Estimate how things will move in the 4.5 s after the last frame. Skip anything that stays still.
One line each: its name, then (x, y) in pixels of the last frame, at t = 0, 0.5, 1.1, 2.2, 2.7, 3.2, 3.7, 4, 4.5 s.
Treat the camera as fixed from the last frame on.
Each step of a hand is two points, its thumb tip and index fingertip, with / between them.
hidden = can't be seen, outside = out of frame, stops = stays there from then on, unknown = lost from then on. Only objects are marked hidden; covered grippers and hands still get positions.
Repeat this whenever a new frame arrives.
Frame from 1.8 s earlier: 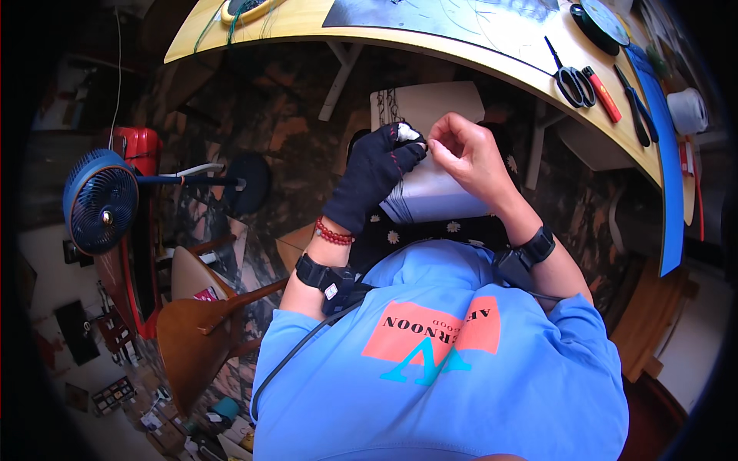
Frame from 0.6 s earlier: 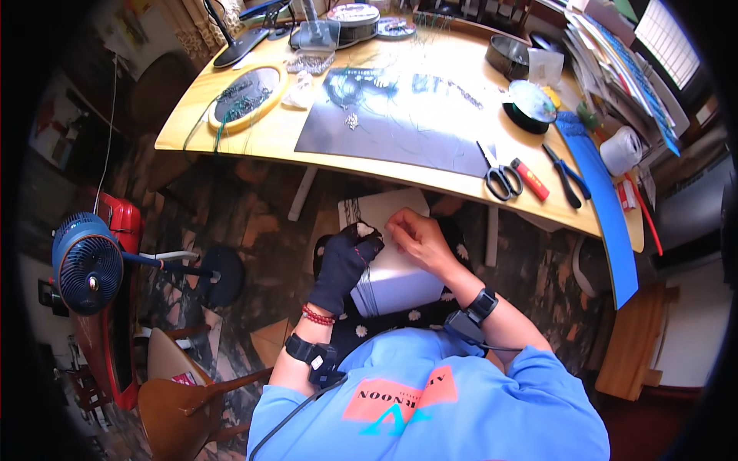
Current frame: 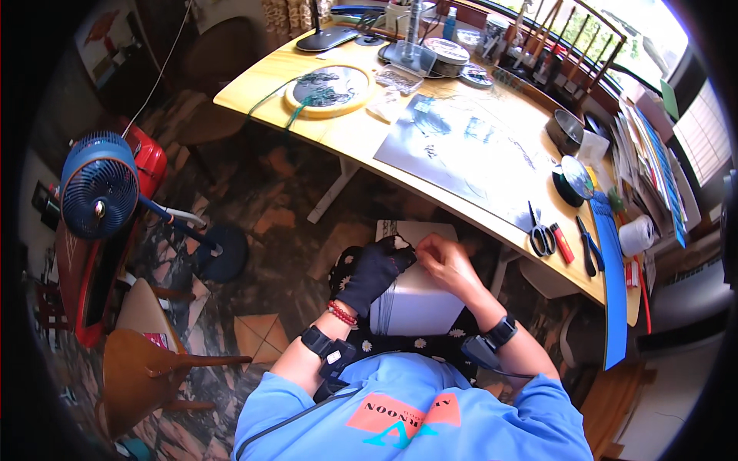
small fish hook with short leader: hidden hidden hidden (367, 77) (356, 84) (423, 236) (412, 248) stops
right hand: (419, 251)/(422, 251) (361, 77)/(356, 74) (369, 81)/(367, 83) (369, 80)/(369, 79) (362, 88)/(364, 87) (425, 243)/(427, 242) (412, 255)/(415, 254) stops

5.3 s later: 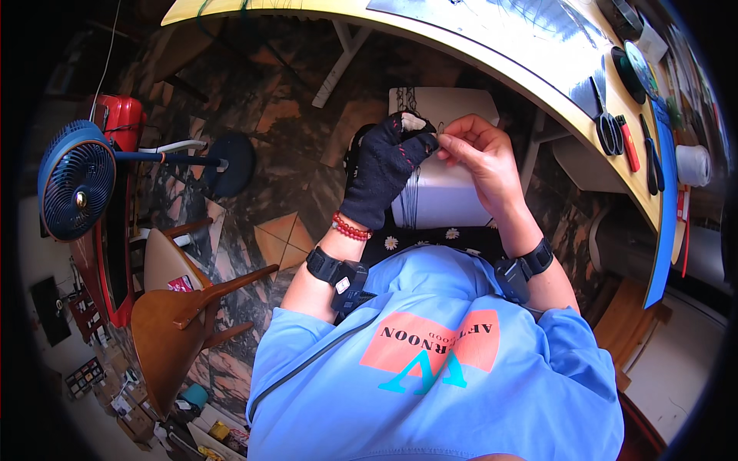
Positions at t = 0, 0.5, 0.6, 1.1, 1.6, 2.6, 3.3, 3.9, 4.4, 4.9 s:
white foam box wound with line: (443, 168) (443, 168) (443, 168) (443, 168) (443, 168) (443, 168) (451, 157) (454, 155) (454, 151) (459, 162)
green fishing line: (435, 136) (436, 138) (437, 138) (439, 142) (440, 155) (426, 178) (422, 215) (425, 218) (433, 174) (435, 210)
small fish hook with short leader: (438, 128) (440, 130) (440, 130) (442, 135) (442, 154) (431, 155) hidden hidden hidden hidden
left hand: (427, 141)/(426, 132) (427, 141)/(426, 132) (426, 141)/(425, 133) (427, 141)/(426, 134) (434, 154)/(430, 137) (427, 212)/(427, 205) (435, 275)/(449, 269) (429, 196)/(434, 190) (433, 209)/(435, 202) (428, 232)/(429, 226)
right hand: (443, 138)/(445, 135) (443, 141)/(444, 138) (443, 141)/(445, 137) (448, 147)/(446, 143) (450, 164)/(448, 162) (439, 155)/(436, 160) (485, 204)/(492, 191) (499, 150)/(494, 161) (494, 140)/(492, 145) (450, 223)/(443, 209)

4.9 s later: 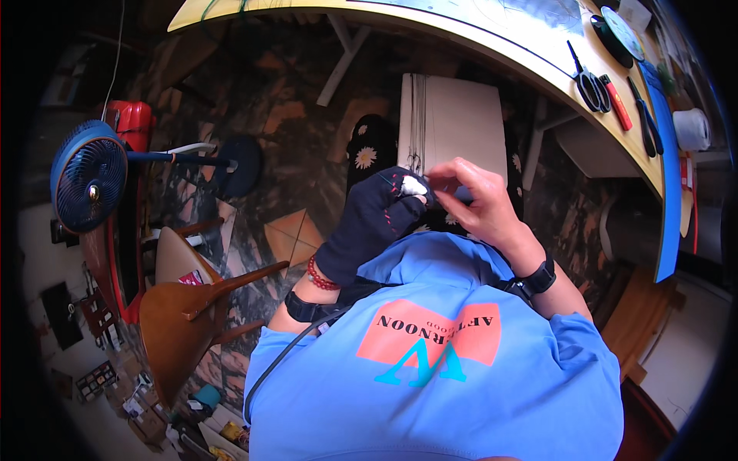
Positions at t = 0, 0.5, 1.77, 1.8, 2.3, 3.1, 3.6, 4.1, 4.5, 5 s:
white foam box wound with line: (452, 136) (452, 136) (452, 136) (452, 136) (451, 141) (453, 157) stops
green fishing line: (426, 181) (377, 183) (415, 226) (419, 223) (417, 220) (407, 196) (399, 175) (398, 155) (391, 144) (390, 135)
left hand: (419, 202)/(421, 197) (330, 167)/(335, 161) (406, 300)/(406, 285) (409, 300)/(409, 285) (412, 238)/(407, 228) (395, 183)/(389, 169) (392, 181)/(378, 153) (391, 164)/(377, 137) (374, 148)/(360, 128) (363, 157)/(353, 145)
right hand: (442, 194)/(432, 179) (420, 206)/(425, 201) (497, 195)/(512, 166) (494, 201)/(510, 171) (490, 146)/(490, 140) (459, 161)/(458, 133) (414, 170)/(405, 154) (418, 153)/(422, 151) (415, 145)/(420, 141) (419, 146)/(409, 125)

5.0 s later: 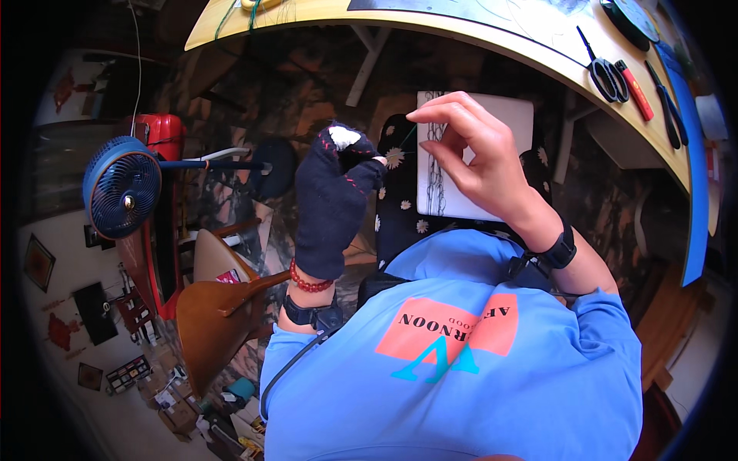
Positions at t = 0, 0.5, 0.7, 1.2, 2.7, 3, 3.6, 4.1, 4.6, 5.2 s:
green fishing line: (404, 139) (387, 168) (391, 170) (403, 155) (436, 150) (440, 148) (443, 148) stops
left hand: (380, 162)/(369, 151) (381, 170)/(366, 158) (386, 172)/(372, 156) (384, 159)/(378, 139) (380, 8)/outside outside outside outside outside outside
right hand: (433, 149)/(420, 129) (400, 175)/(397, 160) (408, 173)/(406, 167) (428, 160)/(431, 157) (446, 153)/(450, 148) (449, 153)/(453, 148) (453, 153)/(457, 149) (453, 156)/(457, 152) stops

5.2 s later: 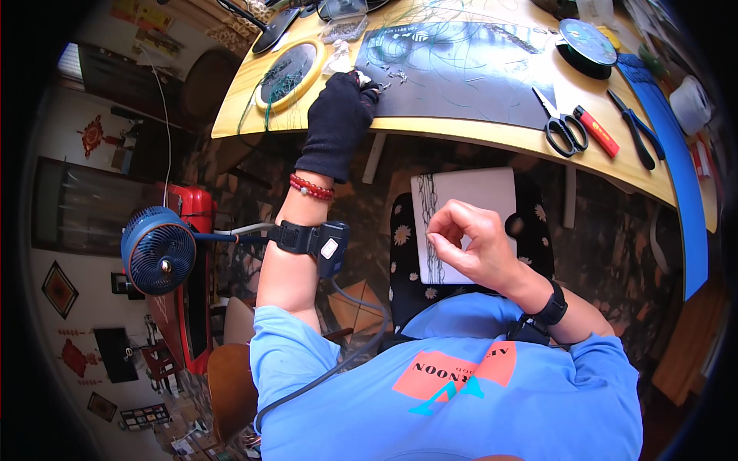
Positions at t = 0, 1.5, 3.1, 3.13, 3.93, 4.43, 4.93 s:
green fishing line: (427, 235) (398, 225) (404, 229) (404, 230) (405, 226) stops
small metal swivel: (379, 89) (397, 224) (402, 229) (402, 229) hidden hidden hidden
left hand: (373, 89)/(360, 86) (388, 229)/(384, 227) (401, 235)/(388, 231) (401, 235)/(387, 231) (404, 231)/(393, 223) (408, 226)/(391, 204) (408, 230)/(393, 205)
right hand: (432, 239)/(437, 237) (406, 226)/(410, 224) unknown

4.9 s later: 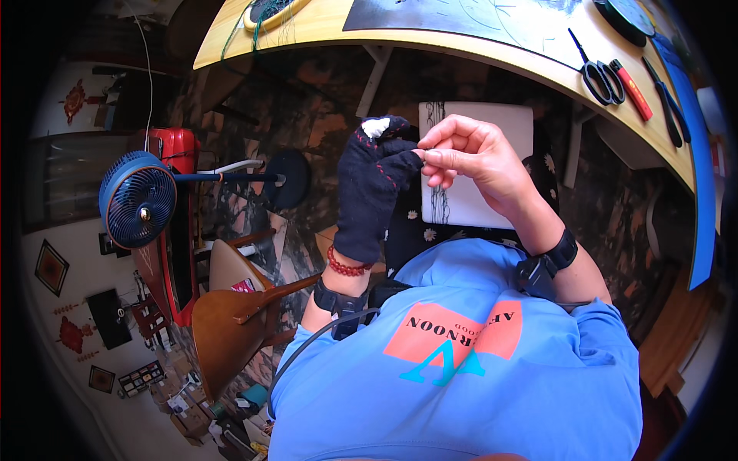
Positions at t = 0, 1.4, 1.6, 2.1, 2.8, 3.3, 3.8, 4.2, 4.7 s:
left hand: (418, 157)/(402, 128) (407, 143)/(411, 148) (398, 141)/(404, 144) (399, 146)/(405, 148) (415, 153)/(415, 154) (420, 155)/(407, 146) (414, 157)/(413, 154) (416, 156)/(424, 156) (417, 157)/(429, 153)
right hand: (431, 153)/(425, 146) (445, 120)/(428, 128) (441, 126)/(431, 131) (427, 157)/(429, 142) (434, 153)/(434, 151) (428, 149)/(432, 148) (428, 145)/(436, 147) (432, 150)/(428, 142) (432, 152)/(429, 146)

